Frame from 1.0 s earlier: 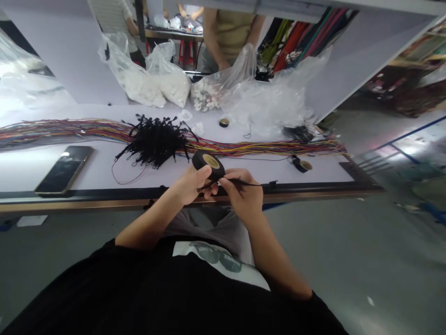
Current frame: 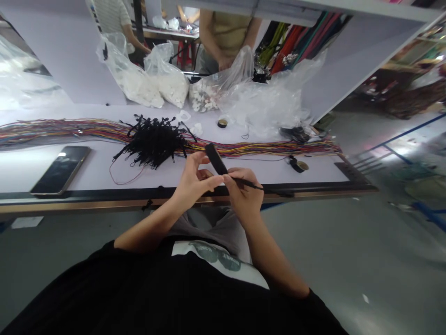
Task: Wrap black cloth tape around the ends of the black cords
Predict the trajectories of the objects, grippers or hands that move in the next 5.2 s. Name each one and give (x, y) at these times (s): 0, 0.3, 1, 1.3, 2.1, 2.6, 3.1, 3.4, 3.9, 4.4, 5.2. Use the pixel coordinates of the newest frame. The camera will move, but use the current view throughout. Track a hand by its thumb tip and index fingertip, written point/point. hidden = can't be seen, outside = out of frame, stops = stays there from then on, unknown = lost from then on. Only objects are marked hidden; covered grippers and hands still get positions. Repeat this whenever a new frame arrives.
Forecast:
large black cloth tape roll: (215, 159) (205, 167) (212, 165) (212, 163) (213, 175) (217, 167) (223, 187) (224, 185) (222, 187) (219, 175) (235, 160)
black cord with connector: (254, 185) (257, 181) (256, 180) (256, 182) (270, 178) (270, 178) (256, 163) (233, 151) (212, 155) (204, 162) (212, 170)
left hand: (221, 174)/(211, 162) (218, 174)/(213, 174) (217, 180)/(216, 186) (221, 177)/(210, 164) (220, 185)/(215, 176) (219, 178)/(216, 178) (219, 179)/(217, 181) (214, 175)/(213, 182) (216, 186)/(217, 183) (207, 190)/(207, 195) (208, 198)/(206, 203)
right hand: (225, 175)/(227, 180) (225, 173)/(230, 179) (221, 178)/(223, 177) (226, 174)/(227, 176) (227, 176)/(235, 181) (226, 172)/(231, 181) (221, 166)/(231, 182) (215, 183)/(213, 174) (219, 185)/(213, 173) (213, 187)/(206, 179) (229, 159)/(224, 158)

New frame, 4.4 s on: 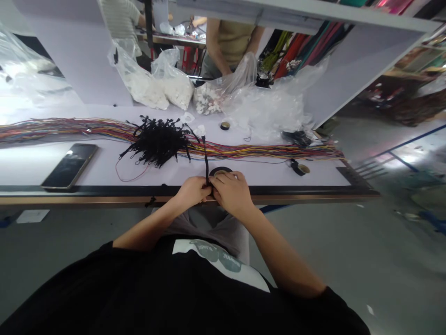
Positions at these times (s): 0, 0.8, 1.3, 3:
large black cloth tape roll: (220, 175) (237, 161) (241, 162) (241, 162)
black cord with connector: (206, 163) (214, 170) (224, 160) hidden
left hand: (208, 190)/(208, 194) (209, 197)/(207, 202) (202, 183)/(200, 185) (161, 133)/(156, 130)
right hand: (214, 187)/(208, 180) (231, 161)/(226, 160) (207, 171)/(204, 173) (197, 134)/(198, 135)

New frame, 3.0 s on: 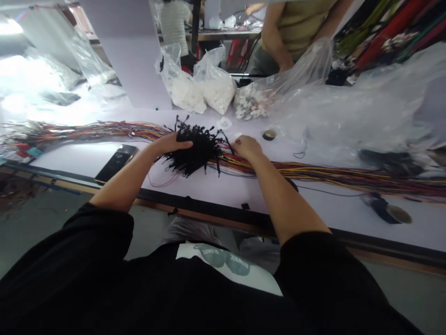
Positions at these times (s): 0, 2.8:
right hand: (232, 145)/(233, 146) (194, 145)/(193, 146)

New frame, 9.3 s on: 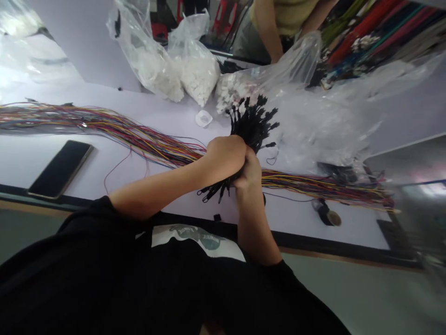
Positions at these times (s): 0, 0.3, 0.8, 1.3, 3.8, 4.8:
large bundle of taped black cords: (244, 140) (269, 145) (263, 128) (254, 137) (313, 85) (299, 94)
right hand: (238, 141)/(234, 144) (263, 140)/(261, 139) (259, 129)/(274, 121) (248, 143)/(261, 132) (309, 90)/(317, 84) (302, 99)/(309, 96)

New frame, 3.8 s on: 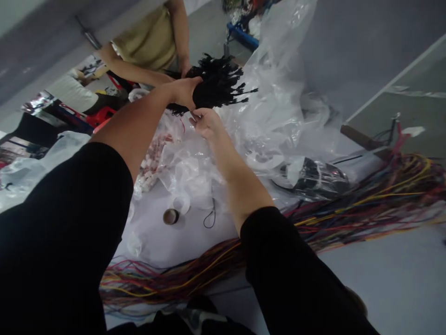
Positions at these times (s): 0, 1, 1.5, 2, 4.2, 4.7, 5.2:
large bundle of taped black cords: (209, 91) (213, 99) (197, 103) stops
small bundle of thin black cords: (145, 127) (145, 127) (145, 127) (145, 127) (160, 127) (161, 123) (160, 128)
crumpled clear plastic bag: (254, 135) (254, 135) (254, 135) hidden (239, 170) stops
left hand: (195, 112)/(205, 85) (201, 104)/(205, 92) (171, 114)/(167, 100) (164, 158)/(168, 152) (181, 100)/(181, 107) (185, 98)/(181, 104) (159, 135)/(158, 131)
right hand: (195, 113)/(196, 105) (199, 122)/(211, 106) (200, 123)/(212, 107) unknown

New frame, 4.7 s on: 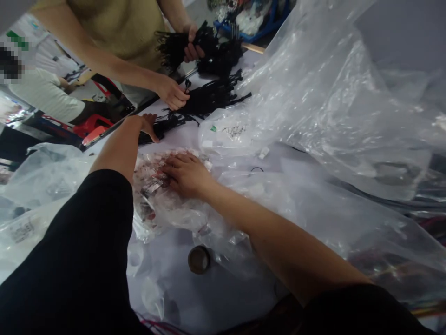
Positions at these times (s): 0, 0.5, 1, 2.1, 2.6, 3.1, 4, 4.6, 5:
small bundle of thin black cords: (160, 127) (159, 132) (159, 140) (106, 238) hidden outside outside hidden hidden
crumpled clear plastic bag: (289, 181) (289, 181) (289, 181) (289, 181) (242, 177) (237, 317) hidden hidden hidden
left hand: (190, 92)/(185, 100) (160, 141)/(159, 136) (157, 148)/(156, 145) (118, 236)/(128, 222) unknown

